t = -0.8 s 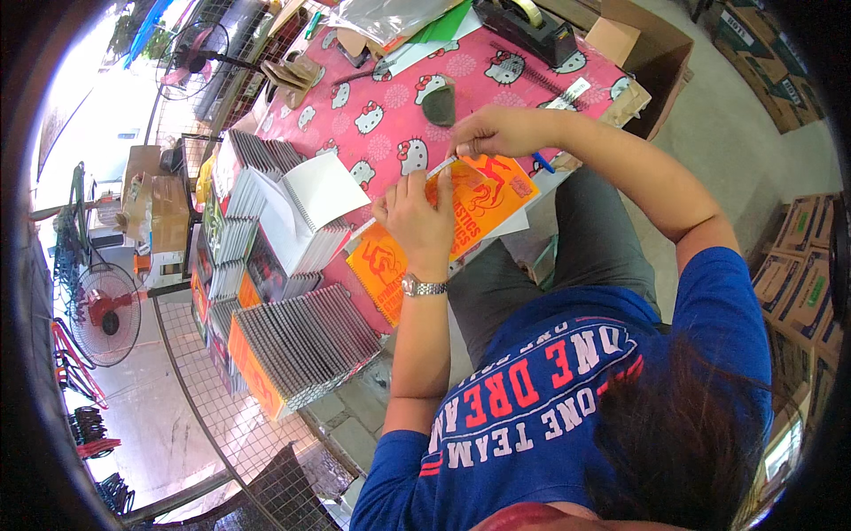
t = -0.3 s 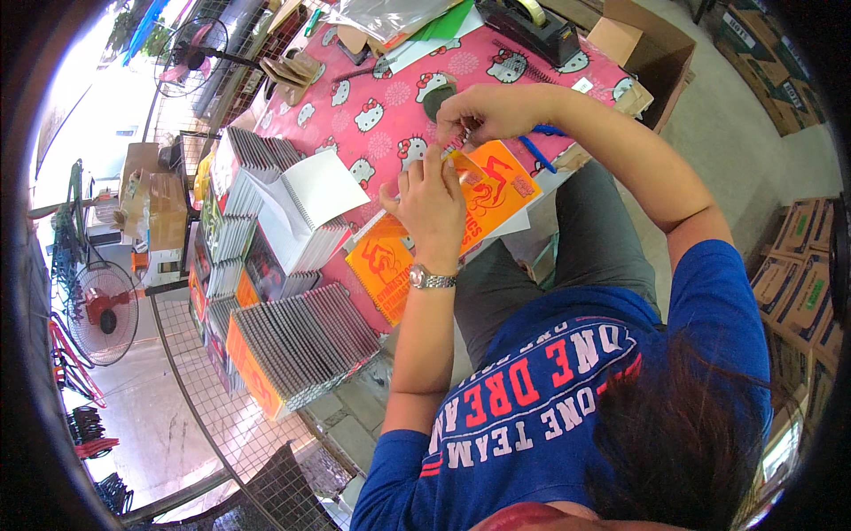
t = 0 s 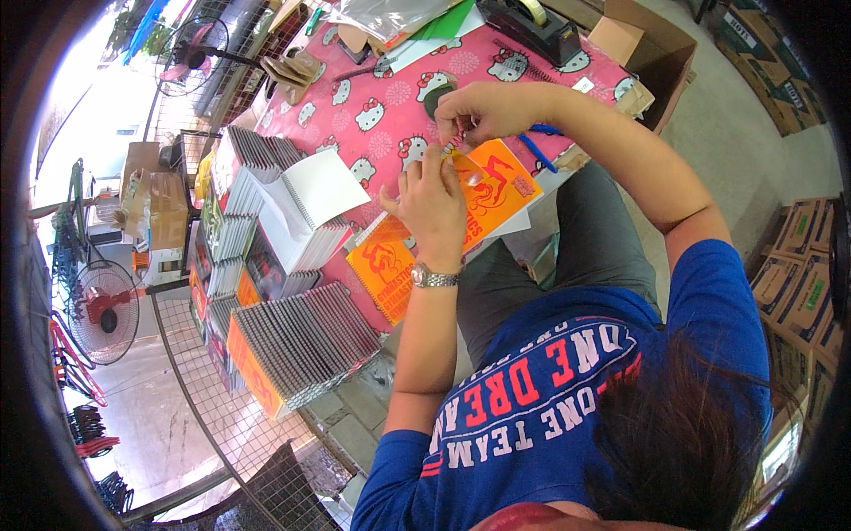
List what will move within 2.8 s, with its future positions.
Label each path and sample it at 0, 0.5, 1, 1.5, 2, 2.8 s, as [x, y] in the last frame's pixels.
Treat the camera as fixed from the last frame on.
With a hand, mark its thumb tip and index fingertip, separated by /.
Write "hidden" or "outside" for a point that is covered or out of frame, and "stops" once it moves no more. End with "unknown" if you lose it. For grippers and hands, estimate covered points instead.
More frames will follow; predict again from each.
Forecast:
orange-covered notebook: [403, 208] [401, 207] [402, 205] [402, 212] [413, 236] [421, 214]
black spiral binding coil: [457, 138] [453, 144] [452, 137] [476, 178] [499, 209] [506, 216]
dark green pad: [436, 98] [436, 98] [436, 98] [436, 98] [416, 99] [488, 192]
left hand: [446, 164]/[433, 146] [446, 164]/[422, 149] [444, 162]/[424, 148] [453, 185]/[441, 171] [453, 228]/[434, 220] [481, 224]/[452, 207]
right hand: [464, 152]/[450, 142] [450, 159]/[439, 150] [449, 146]/[438, 135] [424, 96]/[443, 97] [434, 113]/[434, 93] [513, 206]/[458, 200]

